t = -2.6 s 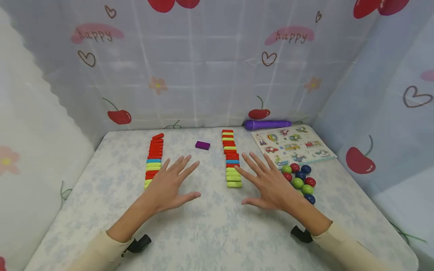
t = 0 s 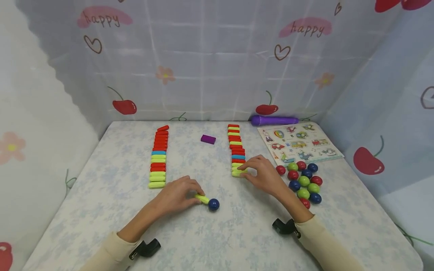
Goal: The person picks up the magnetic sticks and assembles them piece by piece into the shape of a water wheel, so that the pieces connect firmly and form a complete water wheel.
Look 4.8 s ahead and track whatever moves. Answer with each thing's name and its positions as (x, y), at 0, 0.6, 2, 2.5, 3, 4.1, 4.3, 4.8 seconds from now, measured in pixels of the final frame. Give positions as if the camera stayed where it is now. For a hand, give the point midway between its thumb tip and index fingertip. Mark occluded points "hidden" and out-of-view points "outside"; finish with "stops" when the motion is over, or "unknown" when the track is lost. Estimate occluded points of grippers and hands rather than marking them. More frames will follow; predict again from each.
lime green magnetic stick: (238, 174) (239, 176) (218, 190) (212, 188) (210, 187) hidden hidden hidden
lime green magnetic stick: (237, 169) (237, 169) hidden (238, 170) (238, 172) (217, 192) (216, 190) (214, 187)
left hand: (204, 200) (216, 205) stops
right hand: (240, 174) (241, 178) (221, 189) (240, 172) (239, 174) (219, 193) (222, 187) (240, 169)

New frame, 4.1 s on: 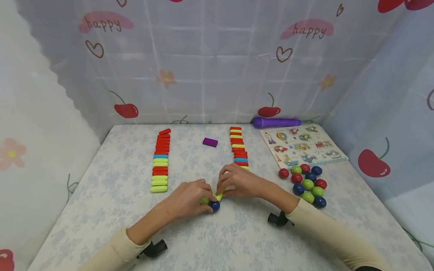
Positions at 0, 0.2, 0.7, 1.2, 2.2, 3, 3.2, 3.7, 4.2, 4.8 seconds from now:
lime green magnetic stick: (204, 201) (205, 201) hidden hidden hidden (204, 211) (204, 212) (204, 213) (206, 215) (210, 217)
lime green magnetic stick: (220, 196) (219, 194) (217, 191) (216, 191) (215, 190) (212, 191) (212, 191) hidden hidden hidden
lime green magnetic stick: (244, 168) (243, 168) (241, 169) (243, 171) (225, 195) (222, 193) (222, 192) (219, 191) (216, 189) (213, 190)
red magnetic stick: (241, 164) (241, 164) (241, 164) (241, 164) (241, 164) (241, 165) (242, 165) (236, 178) (225, 194) (224, 192)
right hand: (222, 197) (225, 191) (242, 172) (245, 173) (229, 196) (245, 167) (246, 167) (241, 177) (229, 193) (232, 181)

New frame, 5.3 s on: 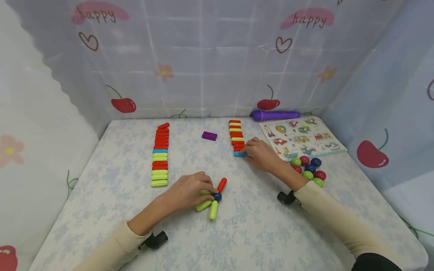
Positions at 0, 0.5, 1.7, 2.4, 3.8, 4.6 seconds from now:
lime green magnetic stick: (214, 210) (216, 210) (219, 210) stops
light blue magnetic stick: (240, 154) (239, 158) (227, 190) (227, 188) stops
red magnetic ball: (284, 166) (284, 166) (284, 166) (283, 165) (284, 163) (248, 174)
left hand: (217, 198) (217, 198) (218, 199) (217, 197) (213, 192) (232, 188)
right hand: (244, 157) (243, 160) (230, 191) (281, 161) (283, 165) (248, 177)

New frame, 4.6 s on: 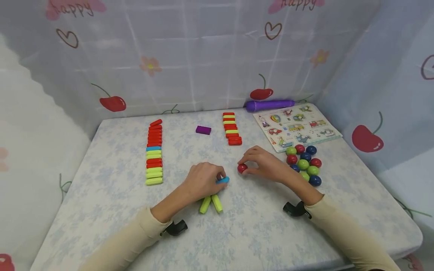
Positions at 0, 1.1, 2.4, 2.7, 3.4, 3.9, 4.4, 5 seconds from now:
lime green magnetic stick: (217, 203) (217, 199) (219, 182) (220, 183) (219, 179) (218, 178) (217, 179) (212, 174)
lime green magnetic stick: (205, 205) (205, 200) (216, 193) (216, 194) (217, 192) (217, 190) (216, 190) (216, 184)
lime green magnetic stick: hidden (197, 193) (206, 198) (205, 199) (207, 199) (208, 196) (207, 198) (212, 194)
red magnetic stick: hidden (209, 179) hidden hidden hidden hidden hidden (190, 192)
light blue magnetic stick: (223, 181) (222, 179) (210, 170) (208, 178) (208, 178) (206, 175) (207, 168) hidden
dark blue magnetic ball: hidden (213, 187) (207, 185) hidden hidden hidden (205, 184) (204, 183)
red magnetic ball: (242, 168) (232, 172) (212, 160) (211, 161) (209, 160) (207, 158) (207, 160) (199, 159)
red magnetic ball: (292, 160) (292, 160) (291, 158) (284, 156) (230, 175) (229, 173) (229, 174) (220, 166)
left hand: (228, 182) (216, 185) (213, 182) (219, 185) (219, 182) (217, 183) (208, 187) (207, 187)
right hand: (243, 170) (233, 173) (292, 160) (284, 157) (232, 176) (235, 168) (290, 148) (290, 151)

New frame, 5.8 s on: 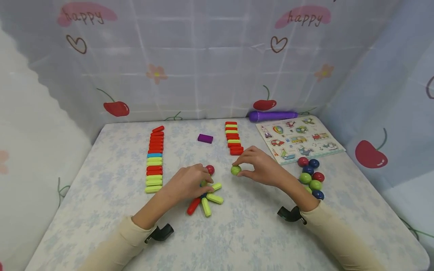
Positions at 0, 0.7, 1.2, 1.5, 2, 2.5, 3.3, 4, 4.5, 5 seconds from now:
lime green magnetic stick: hidden hidden hidden (209, 178) hidden hidden hidden hidden hidden (197, 182)
lime green magnetic stick: (216, 187) (215, 187) (216, 187) (215, 188) (214, 183) (212, 179) (206, 175) hidden hidden (208, 175)
lime green magnetic stick: (215, 199) (216, 199) (215, 199) (214, 198) (217, 193) (216, 188) (213, 182) (215, 179) (217, 181) (216, 183)
lime green magnetic stick: (206, 207) (206, 208) (205, 207) (205, 207) (211, 203) (214, 199) (217, 192) stops
red magnetic stick: (194, 205) (192, 209) (191, 207) (193, 205) (199, 205) (202, 204) (210, 201) stops
red magnetic ball: (195, 169) (190, 170) (192, 169) hidden hidden hidden hidden hidden hidden (177, 194)
red magnetic ball: (210, 169) (211, 170) (212, 169) (212, 170) (204, 167) (198, 165) (189, 168) (182, 172) hidden hidden
green magnetic ball: (236, 170) (230, 182) (227, 183) (228, 183) (224, 175) (219, 171) (207, 166) (205, 165) (209, 166) (209, 166)
red magnetic ball: (302, 162) (302, 162) (302, 162) (302, 162) (303, 161) (304, 160) (278, 152) (227, 175) stops
left hand: (214, 190) (220, 187) (220, 189) (209, 196) (209, 196) (209, 193) (209, 192) (218, 181) (217, 184) (207, 191)
right hand: (238, 173) (232, 184) (229, 186) (229, 185) (260, 155) (301, 153) (279, 153) (229, 177) stops

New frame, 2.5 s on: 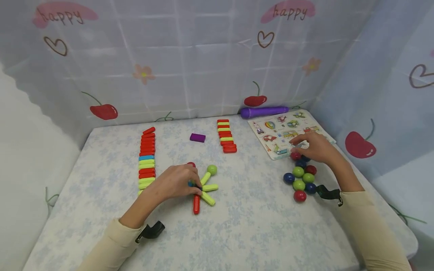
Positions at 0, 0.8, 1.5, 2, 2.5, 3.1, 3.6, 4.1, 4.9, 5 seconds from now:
lime green magnetic stick: (210, 187) (207, 182) (208, 179) (211, 180) (210, 182) (209, 179) (205, 176) (203, 174) hidden hidden
lime green magnetic stick: (208, 199) (211, 191) (212, 191) (211, 193) (212, 193) (213, 189) (212, 183) (211, 182) stops
red magnetic stick: (197, 204) (205, 201) (205, 201) (203, 203) (205, 202) (209, 199) (214, 194) stops
light blue magnetic stick: (191, 184) hidden hidden hidden hidden (187, 196) (190, 199) (192, 200) hidden hidden
red magnetic ball: hidden hidden hidden hidden (170, 196) (172, 200) (179, 209) (181, 212) stops
red magnetic ball: (191, 165) (182, 169) (175, 173) hidden hidden hidden hidden hidden (170, 190) (169, 190)
green magnetic ball: (212, 170) (199, 166) (198, 165) (201, 166) (202, 166) (197, 166) hidden hidden (184, 169) (184, 168)
red magnetic ball: (296, 155) (270, 148) (221, 174) (219, 176) (220, 175) (216, 171) (207, 166) (203, 166) stops
dark blue magnetic ball: (289, 178) (289, 178) (289, 178) (289, 178) (289, 178) (289, 178) (288, 179) (275, 174) (225, 176) (224, 176)
left hand: (203, 193) (204, 192) (212, 180) (211, 183) (201, 191) (203, 191) (205, 191) (207, 188) (217, 182) (216, 182)
right hand: (293, 148) (271, 149) (223, 176) (220, 178) (222, 177) (281, 158) (289, 175) (275, 174) (226, 178) (225, 179)

